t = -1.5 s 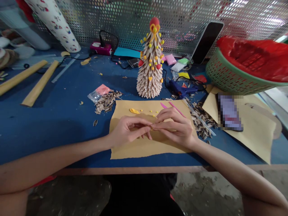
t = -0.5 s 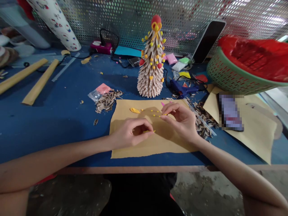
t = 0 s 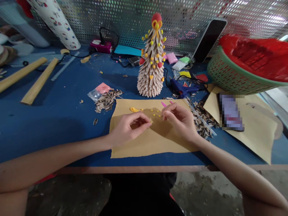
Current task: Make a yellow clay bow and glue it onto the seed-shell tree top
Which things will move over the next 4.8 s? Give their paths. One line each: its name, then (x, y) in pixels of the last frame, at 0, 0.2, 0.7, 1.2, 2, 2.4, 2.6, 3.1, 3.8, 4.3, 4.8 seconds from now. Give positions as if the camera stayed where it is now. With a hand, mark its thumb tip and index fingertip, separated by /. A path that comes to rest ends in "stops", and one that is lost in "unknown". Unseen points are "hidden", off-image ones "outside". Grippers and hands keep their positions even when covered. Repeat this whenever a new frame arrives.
yellow clay lump: (151, 122) (150, 121) (150, 122) (151, 123) (150, 121) (150, 121) (150, 123) (148, 122) (146, 121) stops
left hand: (151, 125)/(149, 125) (151, 123)/(149, 123) (151, 124)/(149, 124) (151, 124)/(149, 125) (151, 124)/(149, 125) (151, 124)/(149, 125) (150, 125)/(148, 126) (150, 124)/(153, 125) (148, 123)/(155, 122) (149, 122)/(154, 119) (148, 121)/(153, 119)
right hand: (164, 111)/(166, 117) (159, 116)/(162, 116) (159, 116)/(160, 117) (163, 113)/(158, 117) (162, 114)/(160, 113) (160, 115)/(164, 117) (162, 112)/(161, 116) (161, 117)/(164, 123) (157, 121)/(158, 120) (158, 119)/(160, 119) (157, 121)/(158, 121)

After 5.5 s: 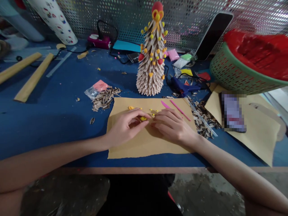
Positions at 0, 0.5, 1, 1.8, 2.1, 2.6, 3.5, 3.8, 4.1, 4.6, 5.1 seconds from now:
right hand: (157, 129)/(153, 130) (159, 140)/(155, 133) (160, 140)/(155, 130) (160, 145)/(154, 134) (161, 133)/(158, 130) (159, 132)/(156, 133) (159, 122)/(154, 122) (159, 122)/(154, 122) (161, 122)/(157, 121) (152, 126)/(146, 122) (152, 126)/(148, 124)

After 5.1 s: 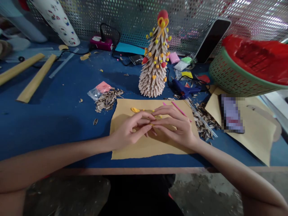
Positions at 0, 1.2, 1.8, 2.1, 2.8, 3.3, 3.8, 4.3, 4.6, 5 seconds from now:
left hand: (152, 126)/(154, 121) (156, 128)/(154, 130) (154, 125)/(151, 129) (154, 125)/(151, 128) (151, 124)/(157, 126) (144, 122)/(154, 123) (140, 126)/(156, 116) (148, 136)/(154, 134) (158, 144)/(158, 142) (160, 144)/(160, 142)
right hand: (156, 127)/(151, 125) (156, 128)/(154, 127) (162, 119)/(164, 118) (163, 116)/(162, 109) (164, 119)/(169, 121) (162, 119)/(167, 122) (162, 120)/(166, 122) (163, 117)/(165, 121) (163, 117)/(165, 119) (166, 115)/(163, 114)

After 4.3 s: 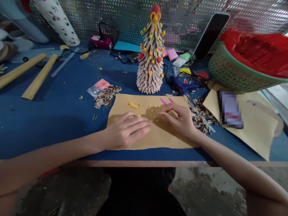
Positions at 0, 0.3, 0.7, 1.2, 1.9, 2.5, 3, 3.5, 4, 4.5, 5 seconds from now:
left hand: (145, 130)/(151, 128) (154, 138)/(155, 137) (156, 138)/(157, 136) (155, 137)/(157, 136) stops
right hand: (159, 112)/(162, 116) (160, 112)/(162, 115) (163, 110)/(160, 109) (167, 119)/(156, 111) (166, 126)/(161, 120) (168, 129)/(161, 120) (171, 129)/(163, 119) (171, 132)/(164, 121) (170, 128)/(164, 121) (169, 127)/(166, 125) (167, 131)/(163, 123)

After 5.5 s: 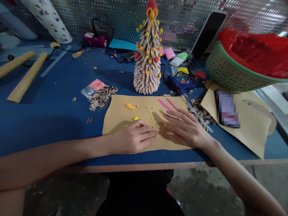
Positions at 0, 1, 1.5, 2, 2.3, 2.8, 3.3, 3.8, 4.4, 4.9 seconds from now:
yellow clay lump: (136, 118) (136, 118) (136, 118) (136, 118) (136, 118) (136, 118) (136, 118) (139, 119) (143, 120) (149, 118)
left hand: (152, 139)/(156, 139) (153, 139)/(155, 139) (153, 139)/(155, 139) (153, 139)/(155, 139) (152, 139)/(155, 139) (131, 117)/(132, 114) (133, 124)/(133, 119) (136, 126)/(133, 117) (144, 128)/(144, 114) (148, 118)/(151, 117)
right hand: (167, 133)/(163, 127) (180, 117)/(178, 116) (179, 122)/(182, 121) (196, 104)/(195, 102) (189, 104)/(187, 105) (159, 110)/(158, 111) (136, 123)/(138, 119) (137, 116)/(137, 117) (144, 120)/(147, 116) (151, 119)/(153, 115)

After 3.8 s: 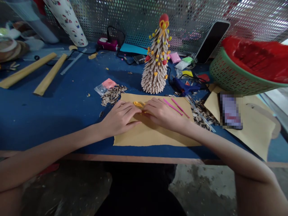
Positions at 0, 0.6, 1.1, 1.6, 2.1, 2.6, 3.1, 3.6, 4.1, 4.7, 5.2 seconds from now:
yellow clay lump: (146, 115) (150, 116) (156, 114) (154, 117) (152, 118) (154, 117) (155, 117) (154, 117) (153, 115) (152, 116) (154, 119)
left hand: (143, 121)/(141, 113) (151, 123)/(152, 110) (155, 114)/(157, 113) (154, 116)/(153, 117) (155, 117)/(153, 118) (153, 116)/(153, 117) (154, 116)/(157, 117) (155, 117)/(157, 116) (158, 118)/(157, 114) (156, 117)/(158, 115) (157, 118)/(156, 119)
right hand: (144, 113)/(143, 114) (151, 116)/(153, 112) (157, 114)/(160, 111) (159, 117)/(158, 116) (159, 118)/(158, 116) (160, 116)/(158, 116) (165, 108)/(160, 107) (162, 110)/(167, 112) (160, 114)/(158, 117) (157, 115)/(157, 118) (164, 108)/(165, 109)

